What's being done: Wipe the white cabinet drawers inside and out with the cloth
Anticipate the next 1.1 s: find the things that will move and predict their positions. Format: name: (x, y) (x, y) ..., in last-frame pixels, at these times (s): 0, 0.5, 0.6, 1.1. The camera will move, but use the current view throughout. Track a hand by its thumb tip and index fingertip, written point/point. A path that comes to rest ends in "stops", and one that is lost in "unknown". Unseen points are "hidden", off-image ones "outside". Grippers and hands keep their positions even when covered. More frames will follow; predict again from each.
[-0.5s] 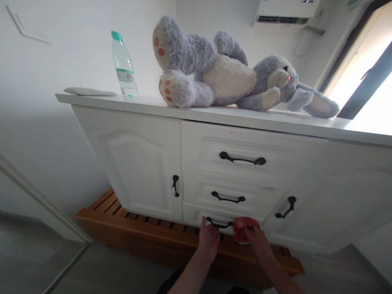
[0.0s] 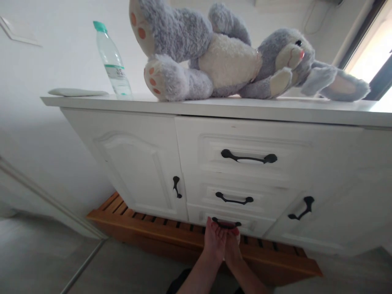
red cleaning cloth: (227, 225) (202, 221) (211, 223) (240, 228)
left hand: (211, 216)/(218, 220) (219, 238)/(230, 239) (220, 255)/(236, 256) (208, 256)/(225, 257)

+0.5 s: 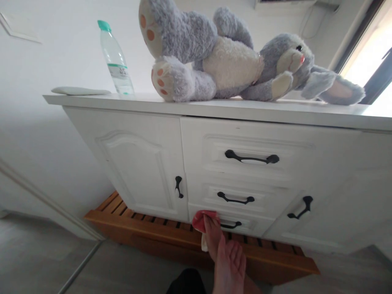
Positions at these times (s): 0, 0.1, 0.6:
red cleaning cloth: (203, 221) (212, 223) (240, 228)
left hand: (221, 238)/(231, 239) (222, 254)/(238, 256) (211, 256)/(227, 257)
right hand: (208, 228)/(204, 218) (217, 229)/(212, 217) (247, 233)/(238, 225)

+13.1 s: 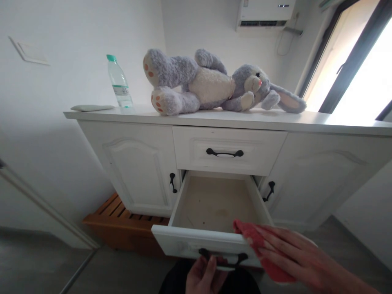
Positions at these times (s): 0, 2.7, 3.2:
white drawer with black handle: (217, 237) (219, 187) (219, 187)
left hand: (218, 255)/(214, 256) (214, 187)/(216, 189) (214, 186)/(216, 189)

